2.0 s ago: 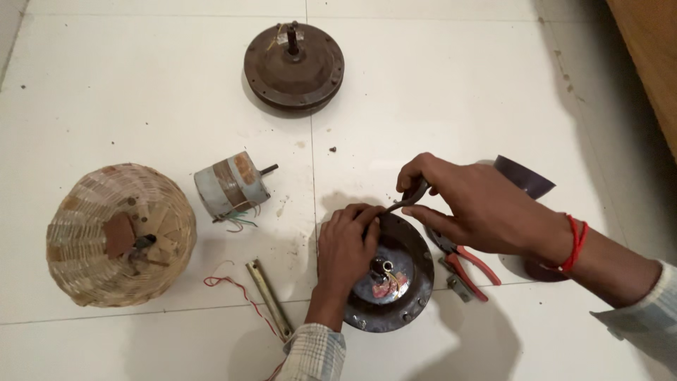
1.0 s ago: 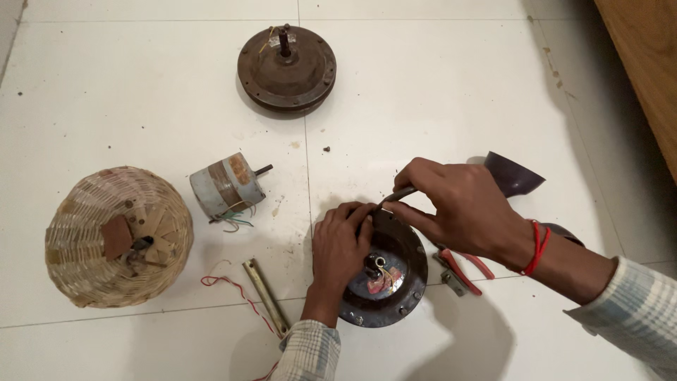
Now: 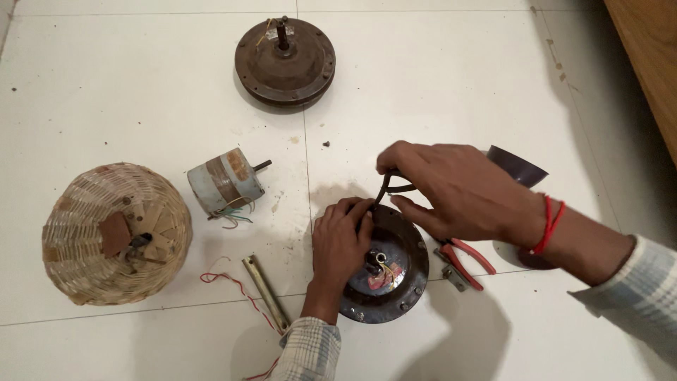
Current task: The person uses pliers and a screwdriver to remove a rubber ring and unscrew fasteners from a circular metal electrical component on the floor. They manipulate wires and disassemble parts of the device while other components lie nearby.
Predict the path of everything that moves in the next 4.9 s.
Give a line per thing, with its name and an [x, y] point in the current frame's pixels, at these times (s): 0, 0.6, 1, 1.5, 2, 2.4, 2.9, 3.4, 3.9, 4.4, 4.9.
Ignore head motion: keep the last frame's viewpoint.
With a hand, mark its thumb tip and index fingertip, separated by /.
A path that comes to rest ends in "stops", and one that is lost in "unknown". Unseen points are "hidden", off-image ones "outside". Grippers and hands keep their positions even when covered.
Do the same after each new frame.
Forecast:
dark metal loop-handled screwdriver: [387, 185] [390, 193] [393, 187] [387, 192] [389, 200] [394, 198] [389, 193] [393, 192] [393, 188] [380, 200] [380, 201]
right hand: [394, 201]/[388, 171] [394, 208]/[395, 180] [386, 199]/[384, 173] [386, 202]/[376, 183] [410, 205]/[379, 189] [410, 204]/[385, 180] [390, 210]/[393, 179] [383, 211]/[396, 184] [382, 198]/[406, 189] [381, 194]/[387, 185] [381, 196]/[381, 184]

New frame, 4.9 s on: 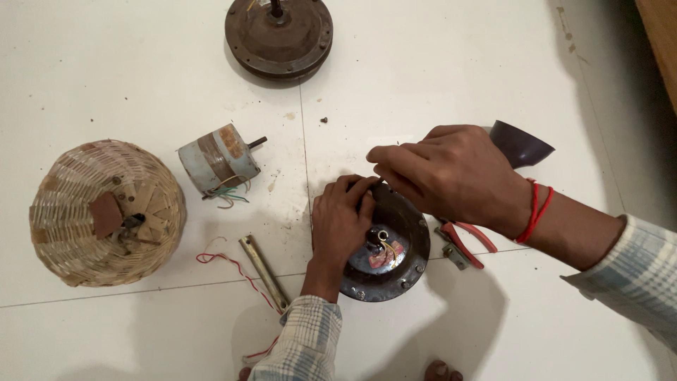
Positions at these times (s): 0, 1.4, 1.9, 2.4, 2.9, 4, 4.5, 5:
dark metal loop-handled screwdriver: [381, 180] [388, 170] [391, 167] [393, 164] [394, 163] [388, 170] [388, 173] [375, 184]
right hand: [382, 175]/[382, 162] [401, 184]/[386, 153] [394, 188]/[393, 156] [393, 185]/[400, 155] [391, 180]/[407, 160] [402, 185]/[363, 145] [399, 180]/[367, 149] [414, 182]/[365, 166]

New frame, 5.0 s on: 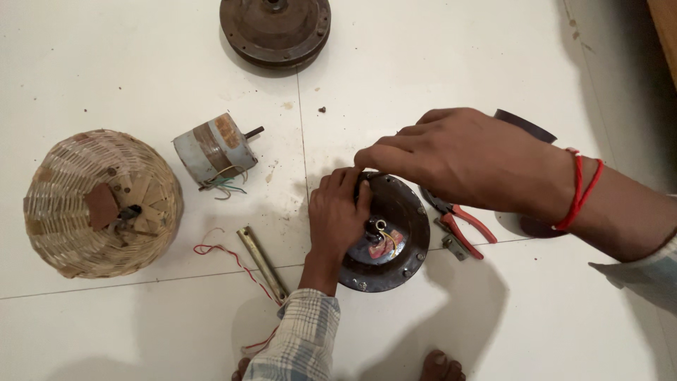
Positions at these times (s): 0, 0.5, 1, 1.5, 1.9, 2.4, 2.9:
dark metal loop-handled screwdriver: [374, 175] [383, 171] [388, 165] [379, 157] [378, 152] [379, 152] [386, 146]
right hand: [413, 172]/[364, 156] [418, 169]/[364, 152] [388, 190]/[379, 154] [383, 166]/[386, 146] [377, 158]/[371, 134] [383, 140]/[369, 126] [412, 158]/[388, 128]

